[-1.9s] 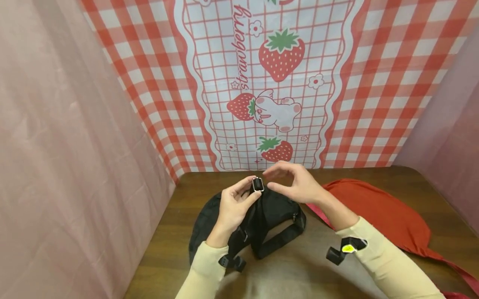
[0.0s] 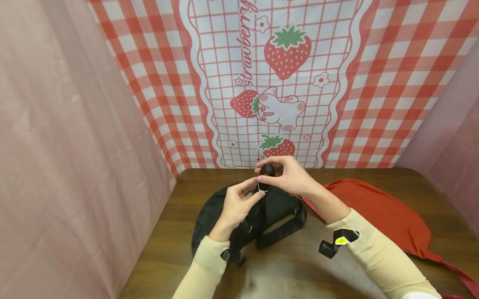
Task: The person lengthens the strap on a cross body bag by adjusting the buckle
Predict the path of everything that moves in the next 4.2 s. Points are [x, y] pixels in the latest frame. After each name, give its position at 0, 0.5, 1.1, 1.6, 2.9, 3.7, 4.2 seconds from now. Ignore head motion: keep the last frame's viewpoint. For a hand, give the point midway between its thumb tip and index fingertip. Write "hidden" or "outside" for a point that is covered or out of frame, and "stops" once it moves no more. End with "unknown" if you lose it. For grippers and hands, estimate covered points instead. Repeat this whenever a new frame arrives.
left hand: [266, 184] [260, 178] [256, 176] [252, 174] [264, 183] [264, 183] [257, 177]
right hand: [261, 172] [264, 183] [262, 199] [262, 202] [263, 182] [263, 172] [265, 190]

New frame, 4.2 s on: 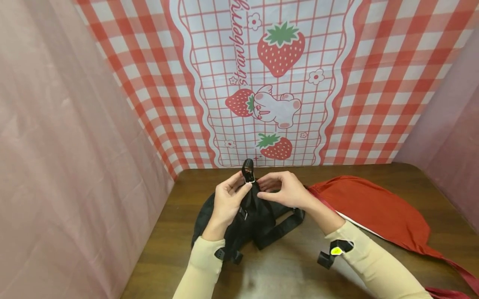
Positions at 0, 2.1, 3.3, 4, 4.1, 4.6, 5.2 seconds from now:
black crossbody bag: [247, 214] [238, 214] [250, 206] [245, 204] stops
right hand: [261, 190] [320, 165] [327, 230] [430, 227] [437, 231] [450, 285] [436, 241]

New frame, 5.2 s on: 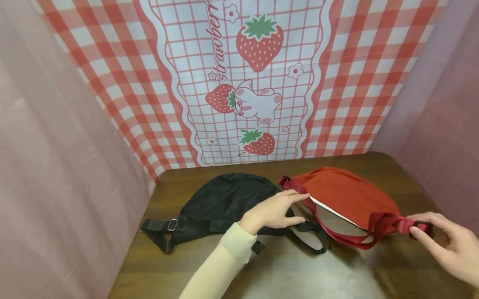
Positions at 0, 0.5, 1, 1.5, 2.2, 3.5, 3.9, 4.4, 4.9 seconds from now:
red crossbody bag: [346, 198] [314, 197] [325, 201] [327, 201] [322, 200] [320, 197] [323, 199] [323, 200] [329, 199]
left hand: [313, 208] [359, 205] [352, 201] [345, 192] [333, 193] [335, 193] [336, 193] [336, 190] [341, 191]
right hand: [410, 225] [366, 200] [360, 199] [349, 193] [342, 192] [344, 185] [344, 179] [338, 176] [342, 168]

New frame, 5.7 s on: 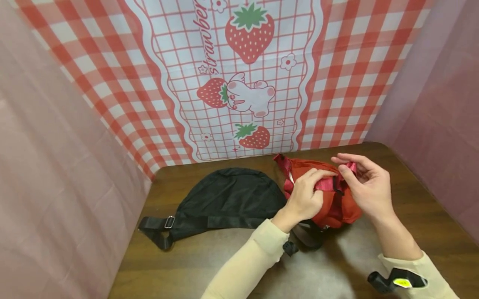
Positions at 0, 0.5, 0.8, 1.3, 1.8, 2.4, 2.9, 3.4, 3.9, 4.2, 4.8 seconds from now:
red crossbody bag: [328, 196] [322, 198] [321, 200] [322, 206] [322, 209] [326, 208] stops
right hand: [341, 162] [334, 177] [331, 192] [331, 189] [328, 192] [330, 183] [328, 187] [328, 184] [332, 179] [331, 175] [334, 168]

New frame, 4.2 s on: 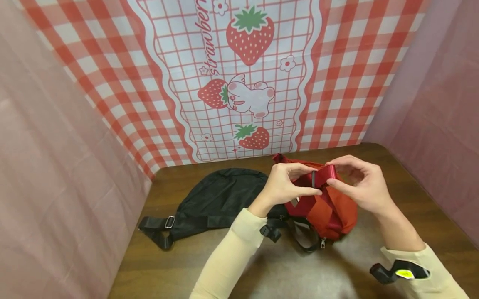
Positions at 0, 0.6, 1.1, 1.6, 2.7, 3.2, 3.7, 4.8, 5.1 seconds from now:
left hand: [321, 181] [324, 177] [322, 173] [318, 171] [310, 165] [316, 168] [320, 174] stops
right hand: [330, 174] [333, 167] [323, 182] [323, 184] [333, 186] [323, 185] [324, 177] [327, 165] [329, 162]

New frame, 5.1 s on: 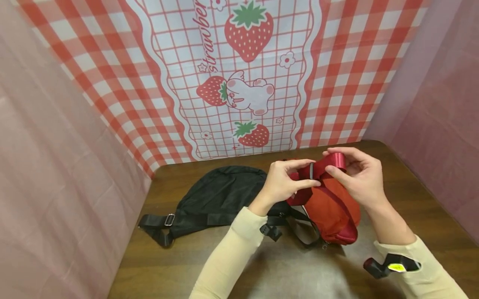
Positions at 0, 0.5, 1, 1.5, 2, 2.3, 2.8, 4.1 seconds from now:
left hand: [320, 172] [315, 166] [317, 166] [315, 165] [312, 164] [312, 167] [314, 173] [317, 174]
right hand: [328, 160] [320, 181] [318, 182] [319, 182] [318, 184] [318, 183] [316, 175] [323, 162]

